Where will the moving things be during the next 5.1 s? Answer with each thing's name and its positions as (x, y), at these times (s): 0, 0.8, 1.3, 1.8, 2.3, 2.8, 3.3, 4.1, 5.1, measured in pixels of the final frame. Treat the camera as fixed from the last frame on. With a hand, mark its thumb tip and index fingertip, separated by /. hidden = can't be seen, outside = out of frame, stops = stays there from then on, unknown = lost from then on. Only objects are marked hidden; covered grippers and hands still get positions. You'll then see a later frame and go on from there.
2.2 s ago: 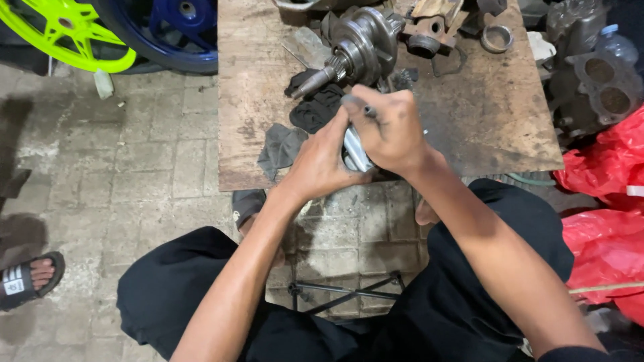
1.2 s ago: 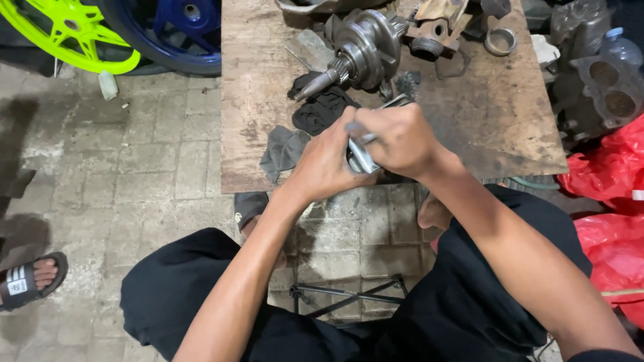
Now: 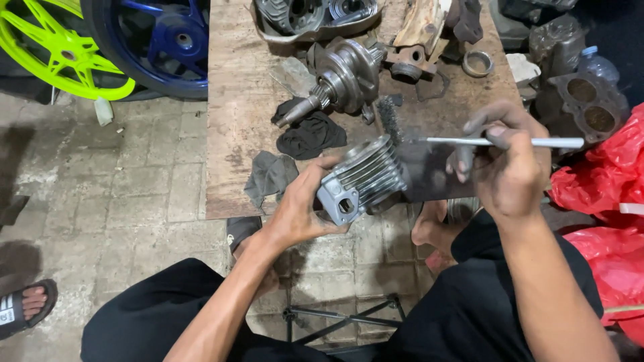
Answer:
silver finned engine cylinder block: (362, 181) (364, 181) (358, 177) (371, 173) (363, 167) (368, 164) (378, 162) (365, 156) (358, 136)
thin metal scraper tool: (495, 142) (516, 140) (499, 132) (462, 143) (454, 148) (466, 140) (469, 142) (471, 145) (469, 119)
left hand: (354, 229)/(340, 159) (357, 231)/(343, 162) (355, 215)/(337, 171) (369, 213)/(346, 173) (362, 206)/(338, 155) (374, 203)/(341, 163) (390, 200)/(354, 161) (358, 192)/(341, 146) (352, 161)/(331, 127)
right hand: (498, 131)/(477, 126) (515, 113)/(489, 129) (493, 111)/(465, 110) (467, 120)/(453, 133) (459, 128)/(443, 138) (476, 118)/(460, 129) (477, 119)/(460, 130) (480, 127)/(465, 133) (436, 104)/(430, 111)

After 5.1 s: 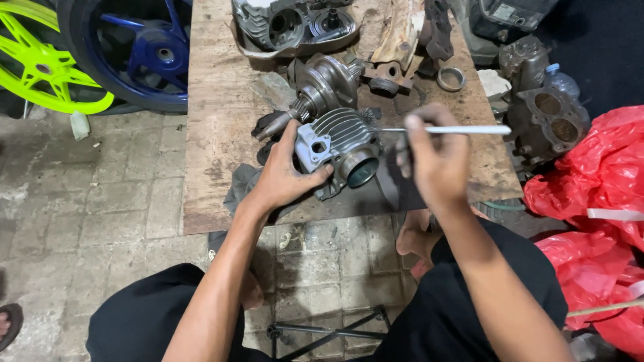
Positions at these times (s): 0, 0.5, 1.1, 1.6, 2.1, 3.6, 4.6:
silver finned engine cylinder block: (338, 146) (334, 150) (338, 150) (334, 153) (332, 157) (348, 160) (348, 158)
thin metal scraper tool: (441, 130) (375, 89) (382, 83) (372, 97) (352, 99) (418, 118) (410, 121)
left hand: (333, 171)/(313, 138) (337, 173)/(317, 137) (334, 178)/(314, 140) (335, 185)/(316, 139) (341, 188)/(314, 126) (344, 193)/(325, 153) (341, 190)/(325, 151)
right hand: (410, 116)/(405, 123) (347, 100)/(347, 111) (356, 96)/(362, 95) (341, 112)/(350, 115) (331, 114)/(332, 102) (387, 100)/(374, 132) (376, 108)/(387, 132)

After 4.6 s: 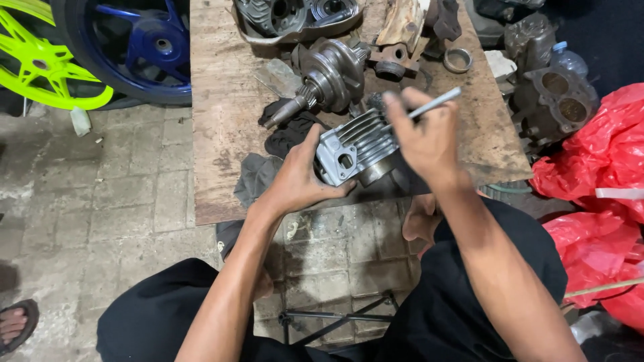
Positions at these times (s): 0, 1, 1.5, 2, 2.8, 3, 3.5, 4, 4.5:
silver finned engine cylinder block: (358, 149) (354, 153) (361, 150) (353, 156) (358, 150) (359, 150) (356, 153) (349, 165) (353, 165)
thin metal scraper tool: (422, 109) (396, 124) (425, 92) (388, 106) (421, 109) (429, 103) (459, 93) (450, 107) (455, 107)
left hand: (353, 181)/(335, 142) (356, 180)/(336, 137) (352, 187)/(336, 141) (350, 191)/(333, 142) (357, 185)/(336, 133) (360, 187)/(327, 127) (349, 193)/(331, 152) (351, 198)/(327, 162) (356, 203)/(332, 166)
right hand: (387, 97)/(398, 121) (363, 111)/(372, 134) (396, 81)/(391, 101) (359, 101)/(372, 121) (393, 93)/(393, 125) (402, 90)/(405, 115) (444, 72)/(426, 81) (468, 71)/(422, 86) (470, 73)/(429, 79)

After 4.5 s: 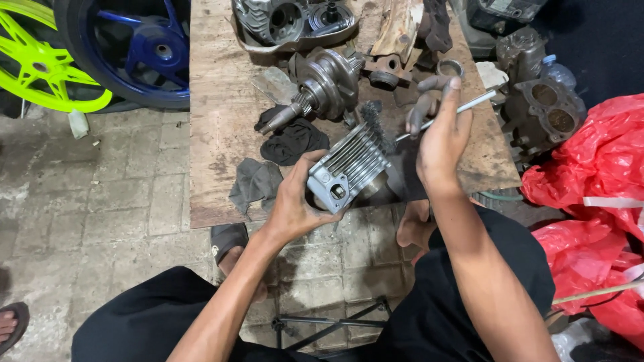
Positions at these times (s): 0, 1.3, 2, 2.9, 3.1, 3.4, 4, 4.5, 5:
silver finned engine cylinder block: (348, 169) (362, 165) (352, 158) stops
thin metal scraper tool: (447, 115) (436, 119) (403, 116) (407, 104) (406, 103) (403, 99) (392, 92) (407, 101) (406, 109)
left hand: (351, 206)/(328, 170) (361, 203)/(343, 149) (356, 191)/(332, 150) (351, 196)/(326, 161) stops
right hand: (461, 83)/(422, 88) (482, 79)/(433, 88) (442, 72)/(423, 97) (441, 61)/(409, 81) (436, 62)/(409, 88) (426, 57)/(394, 82) (405, 63)/(376, 83) (466, 52)/(424, 80) (445, 71)/(426, 90)

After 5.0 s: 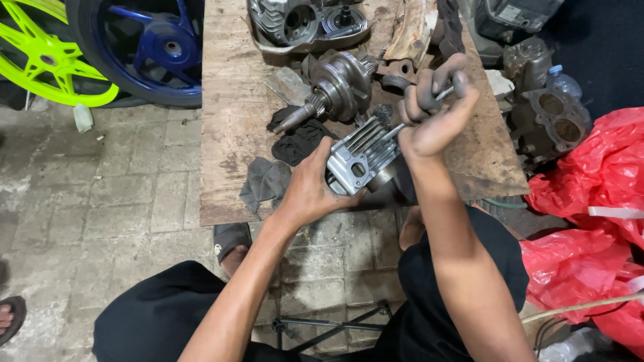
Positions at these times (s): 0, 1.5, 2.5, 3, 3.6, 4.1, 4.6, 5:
silver finned engine cylinder block: (364, 157) (365, 157) (363, 158) (357, 160) (366, 159) (363, 158) (343, 178) (356, 164)
thin metal scraper tool: (421, 111) (421, 122) (424, 111) (397, 128) (422, 110) (413, 120) (355, 154) (381, 134)
left hand: (359, 196)/(339, 157) (362, 199)/(337, 136) (348, 202)/(338, 153) (350, 199)/(336, 151) (352, 203)/(340, 152) (354, 196)/(339, 150) (364, 201)/(345, 154) (354, 199)/(339, 157)
right hand: (462, 74)/(441, 93) (456, 82)/(447, 100) (449, 71)/(432, 103) (424, 98)/(403, 133) (461, 69)/(435, 106) (456, 76)/(439, 107) (326, 136)/(339, 161) (409, 104)/(378, 119)

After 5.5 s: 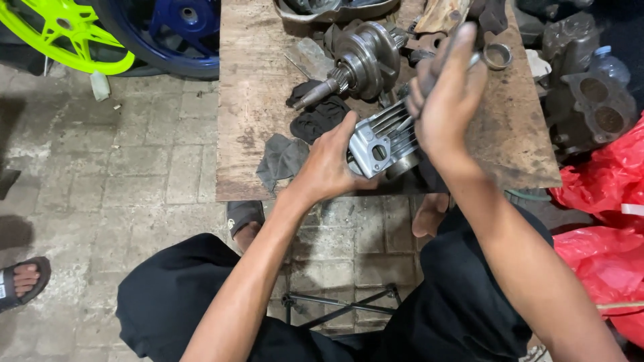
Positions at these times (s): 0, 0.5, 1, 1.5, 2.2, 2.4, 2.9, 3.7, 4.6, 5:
silver finned engine cylinder block: (384, 141) (402, 122) (385, 143) (386, 141) (389, 138) (404, 124) (383, 143) (387, 144) (388, 143) (394, 143)
thin metal scraper tool: (448, 84) (345, 155) (441, 94) (442, 86) (351, 130) (333, 147) (441, 92) hidden (448, 94) (469, 90)
left hand: (372, 182)/(361, 130) (382, 185)/(367, 138) (377, 183)/(363, 134) (377, 181)/(360, 130) (379, 184)/(367, 144) (381, 183)/(368, 145) (373, 181)/(360, 128) (374, 183)/(361, 133) stops
right hand: (471, 37)/(443, 86) (323, 136)/(335, 141) (462, 44)/(442, 94) (465, 36)/(440, 79) (327, 120)/(345, 130) (321, 146)/(329, 140) (475, 41)/(448, 82) (422, 74)/(418, 80) (479, 40)/(466, 88) (504, 45)/(472, 86)

